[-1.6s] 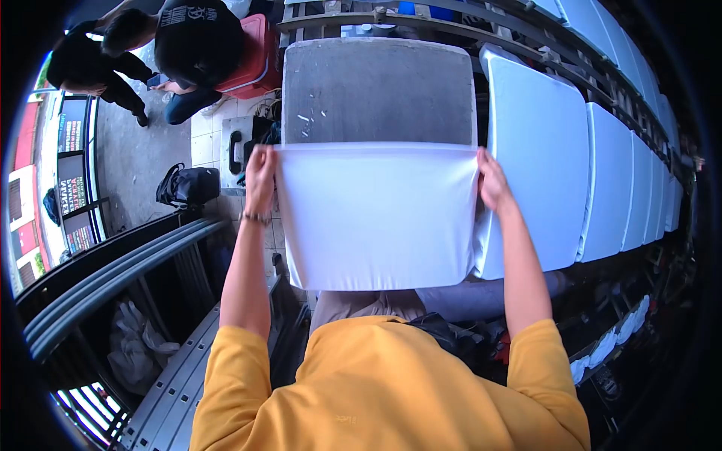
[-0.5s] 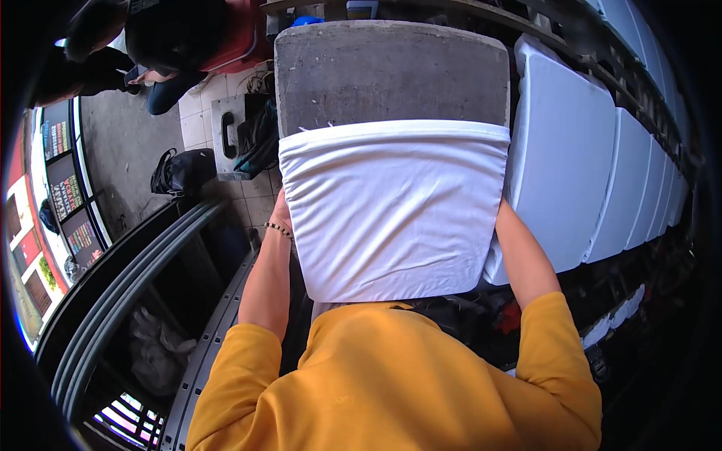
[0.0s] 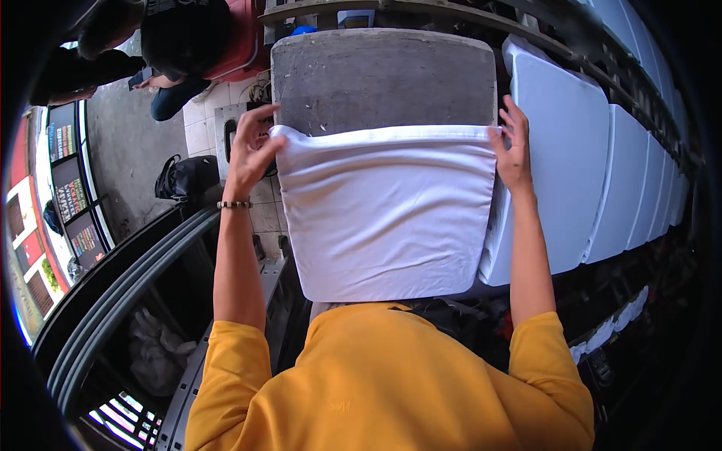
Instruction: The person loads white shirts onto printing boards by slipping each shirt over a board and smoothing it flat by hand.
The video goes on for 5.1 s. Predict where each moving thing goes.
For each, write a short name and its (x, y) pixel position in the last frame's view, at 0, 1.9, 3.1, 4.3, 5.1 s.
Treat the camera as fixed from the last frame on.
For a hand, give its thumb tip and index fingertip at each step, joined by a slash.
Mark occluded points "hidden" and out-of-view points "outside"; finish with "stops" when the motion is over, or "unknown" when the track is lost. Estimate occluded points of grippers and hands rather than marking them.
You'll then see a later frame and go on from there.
white T-shirt: (386, 212) hidden (397, 259) (393, 290) (377, 247)

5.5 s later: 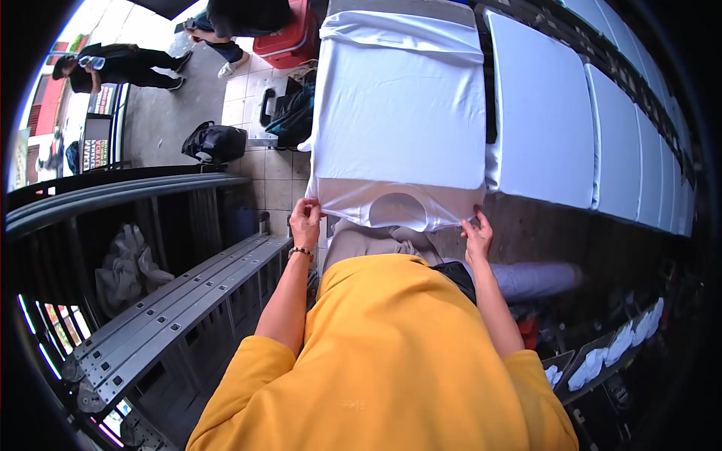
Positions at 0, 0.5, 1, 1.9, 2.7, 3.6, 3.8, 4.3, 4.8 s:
white T-shirt: (399, 122) (404, 119) (407, 106) (407, 106) (401, 68) (398, 85) stops
left hand: (317, 204)/(316, 202) (318, 202)/(318, 200) (348, 194)/(348, 184) (348, 172)/(321, 152) outside/(333, 0) (323, 29)/(322, 30) (351, 5)/outside (449, 131)/(467, 116) (382, 115)/(368, 83)
right hand: (463, 221)/(475, 208) (461, 217)/(473, 204) (447, 204)/(448, 192) (439, 190)/(457, 160) (474, 14)/(478, 18) (483, 15)/(477, 15) (463, 2)/outside (470, 90)/(477, 74) (434, 125)/(458, 102)

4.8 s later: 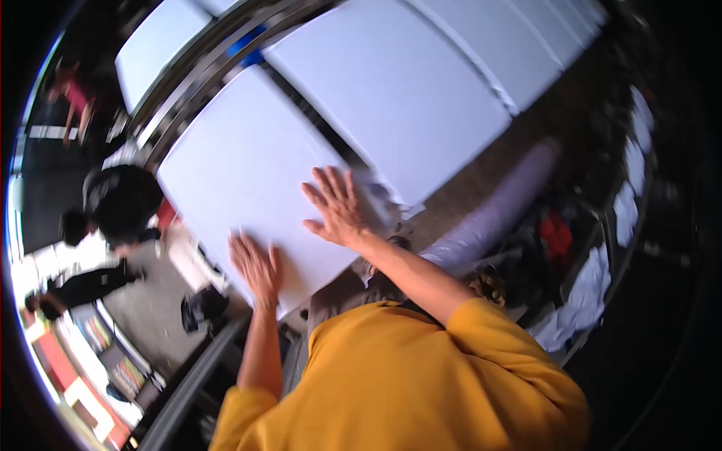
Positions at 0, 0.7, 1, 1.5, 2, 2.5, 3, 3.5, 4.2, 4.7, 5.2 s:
white T-shirt: hidden (574, 343) (560, 334) (639, 389) (631, 388) (610, 422) (612, 428) (606, 441) (619, 406) (601, 401) (580, 394)
left hand: (269, 245)/(239, 234) (332, 149)/(315, 136) (484, 161)/(487, 154) (612, 316)/(623, 314) (602, 431)/(602, 441) (602, 438)/(604, 435) unknown
right hand: (307, 221)/(306, 183) (536, 299)/(540, 299) (527, 357)/(522, 364) unknown

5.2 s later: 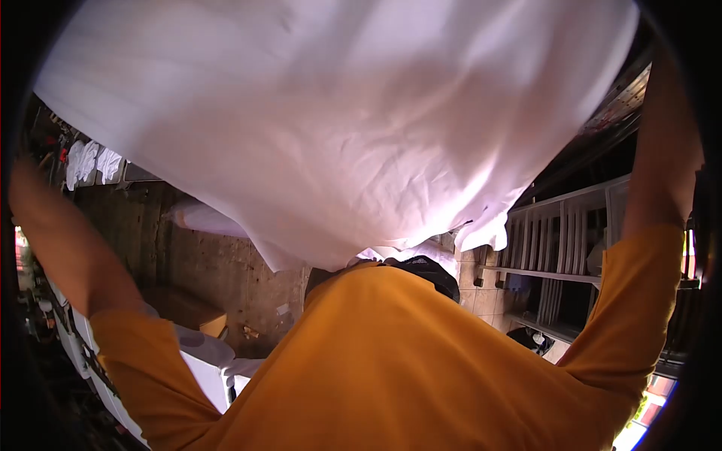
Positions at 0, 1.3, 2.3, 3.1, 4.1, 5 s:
white T-shirt: (350, 124) (242, 210) (354, 152) (335, 116) (351, 189) (367, 145)
crumpled white T-shirt: hidden (243, 114) (228, 116) stops

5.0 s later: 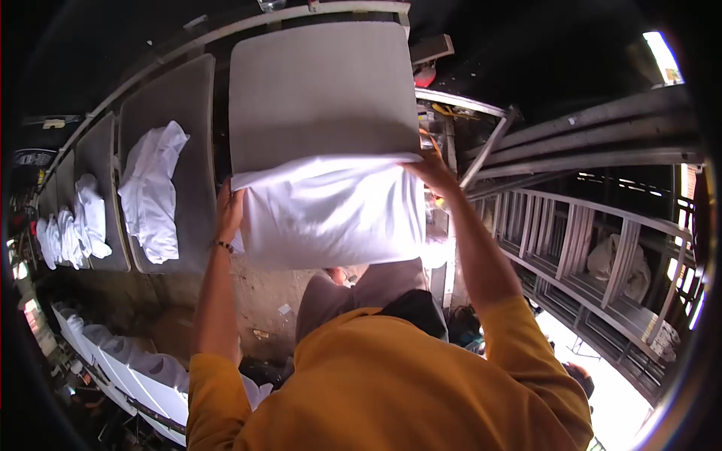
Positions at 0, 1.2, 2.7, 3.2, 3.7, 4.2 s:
white T-shirt: (333, 212) (323, 168) (313, 179) (324, 165) (330, 177) (321, 151)
left hand: (237, 182)/(234, 173) (239, 122)/(228, 102) (225, 283)/(225, 283) (247, 285)/(244, 283) (247, 310)/(244, 306) (249, 88)/(243, 72)
right hand: (400, 168)/(401, 161) (404, 81)/(410, 69) (434, 258)/(436, 261) (428, 247)/(418, 240) (443, 277)/(436, 272) (399, 70)/(406, 51)

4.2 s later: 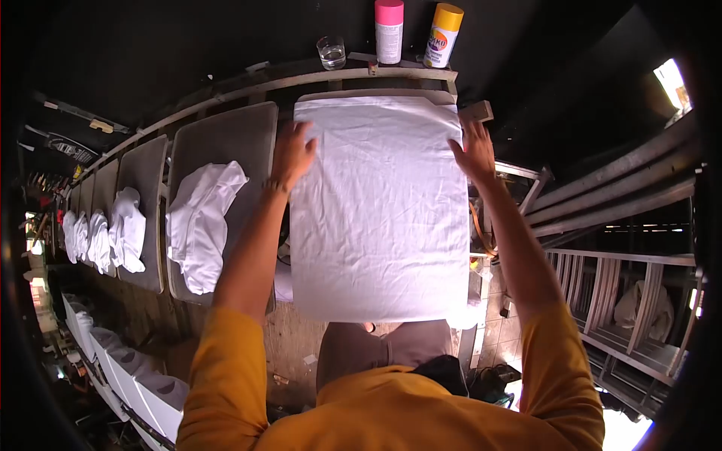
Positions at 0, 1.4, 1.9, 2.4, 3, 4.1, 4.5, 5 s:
white T-shirt: (380, 212) (377, 236) (377, 235) (377, 234) (377, 220) (374, 252) (369, 262) (369, 271)
left hand: (316, 143)/(311, 126) (289, 112)/(276, 98) unknown
right hand: (453, 141)/(460, 122) (455, 118)/(457, 119) unknown

